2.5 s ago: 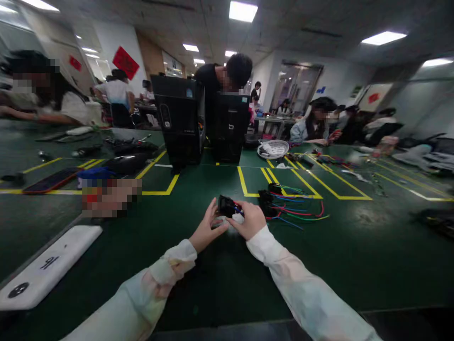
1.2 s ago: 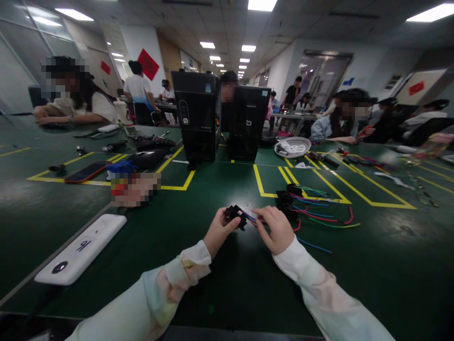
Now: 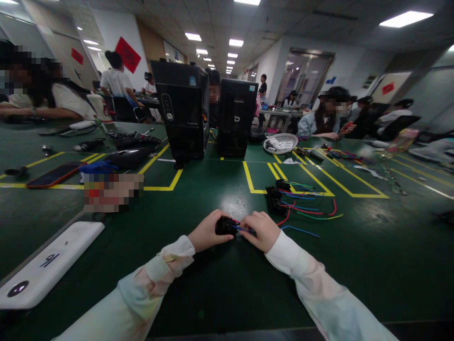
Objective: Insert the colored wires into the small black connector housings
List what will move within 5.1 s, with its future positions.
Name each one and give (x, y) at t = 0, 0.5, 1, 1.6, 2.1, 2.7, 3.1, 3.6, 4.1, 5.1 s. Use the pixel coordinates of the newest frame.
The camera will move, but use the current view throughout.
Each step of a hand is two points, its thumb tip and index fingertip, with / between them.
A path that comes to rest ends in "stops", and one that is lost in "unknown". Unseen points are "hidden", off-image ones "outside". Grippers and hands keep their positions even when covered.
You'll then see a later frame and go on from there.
blue wire: (283, 227) (283, 228) (280, 224) (276, 221) (278, 220) (277, 221) (278, 221) (274, 216) (282, 224) (281, 222)

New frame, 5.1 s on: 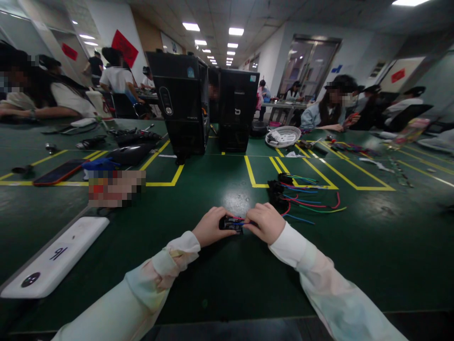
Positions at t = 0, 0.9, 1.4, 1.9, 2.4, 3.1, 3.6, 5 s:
blue wire: (283, 215) (281, 218) (280, 213) (279, 213) (279, 212) (282, 213) (279, 211) (270, 217)
right hand: (244, 225)/(249, 225) (244, 227)/(248, 227) (244, 219)/(244, 219) (243, 219)/(245, 221) (244, 221)/(246, 222) (244, 221)/(244, 221) (245, 218)/(246, 219) (252, 213)/(250, 212)

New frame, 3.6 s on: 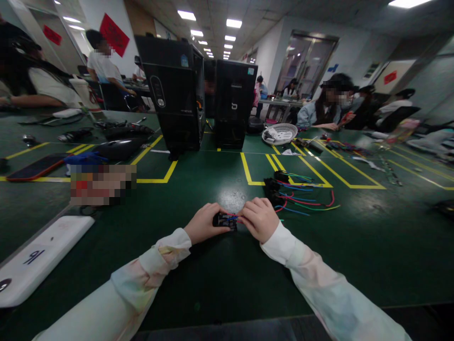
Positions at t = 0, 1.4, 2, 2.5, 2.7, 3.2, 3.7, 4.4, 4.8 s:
blue wire: (276, 209) (267, 216) (270, 221) (269, 242) (269, 242) (254, 232) stops
right hand: (241, 217)/(242, 217) (247, 212)/(246, 211) (246, 223)/(244, 223) (235, 246)/(236, 245) (229, 251)/(231, 243) (245, 217)/(243, 214) (248, 214)/(246, 214) (247, 213)/(245, 215) (244, 218)/(246, 218)

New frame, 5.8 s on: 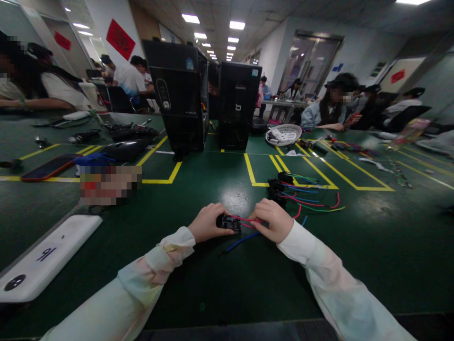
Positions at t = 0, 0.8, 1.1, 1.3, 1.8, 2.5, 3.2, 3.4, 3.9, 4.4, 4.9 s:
red wire: (260, 220) (264, 215) (264, 215) (264, 212) (265, 218) (264, 212) (265, 210) (267, 219) (264, 216) (264, 216) (265, 211)
right hand: (251, 221)/(251, 223) (253, 216)/(254, 219) (252, 216)/(254, 219) (253, 214)/(253, 215) (253, 218)/(255, 221) (254, 213)/(256, 215) (255, 213)/(256, 214) (254, 220)/(255, 222) (254, 218)/(257, 221) (255, 217)/(256, 221) (257, 213)/(257, 215)

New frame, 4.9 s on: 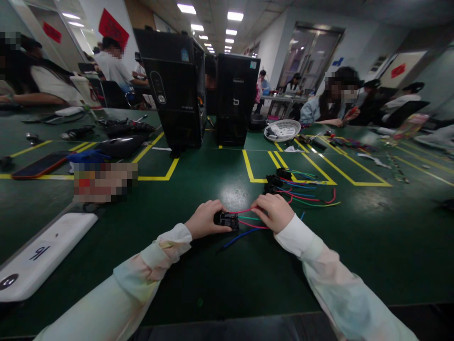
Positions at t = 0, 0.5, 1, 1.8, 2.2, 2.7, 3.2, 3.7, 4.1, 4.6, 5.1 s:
red wire: (262, 207) (262, 216) (263, 210) (263, 221) (263, 217) (261, 220) (261, 211) (259, 210) (260, 221) (258, 213) (259, 214)
black connector housing with wires: (272, 190) (264, 196) (263, 198) (264, 200) (264, 188) (262, 185) stops
right hand: (254, 209)/(255, 211) (254, 217)/(255, 219) (254, 212)/(253, 210) (254, 220)/(260, 213) (254, 217)/(256, 206) (249, 220)/(250, 223) (249, 212)/(251, 214) (249, 214)/(250, 217) (249, 222)/(251, 225) (250, 215)/(250, 217) (251, 216)/(251, 219)

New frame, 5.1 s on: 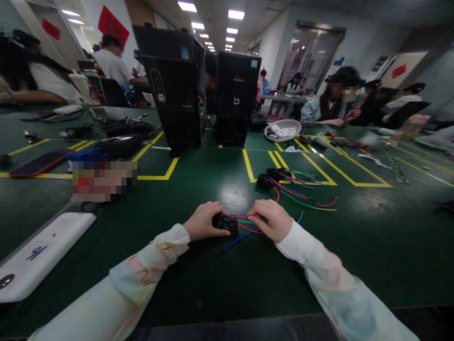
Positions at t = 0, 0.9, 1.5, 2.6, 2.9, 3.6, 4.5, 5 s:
black connector housing with wires: (226, 224) (226, 223) (225, 223) (224, 220) (225, 220) (225, 221) (222, 215) (222, 212)
red wire: (258, 215) (256, 214) (257, 220) (259, 216) (258, 213) (259, 207) (288, 210) (253, 247)
left hand: (230, 234)/(226, 219) (229, 234)/(226, 218) (230, 234)/(225, 219) (229, 229)/(225, 216) (229, 230)/(225, 216) (229, 232)/(225, 217) (227, 223)/(224, 211) (227, 219)/(224, 207)
right hand: (251, 217)/(250, 220) (250, 215)/(250, 218) (247, 220)/(247, 222) (248, 216)/(249, 218) (248, 214)/(249, 215) (252, 208)/(252, 209) (285, 210)/(283, 210) (248, 252)/(246, 247)

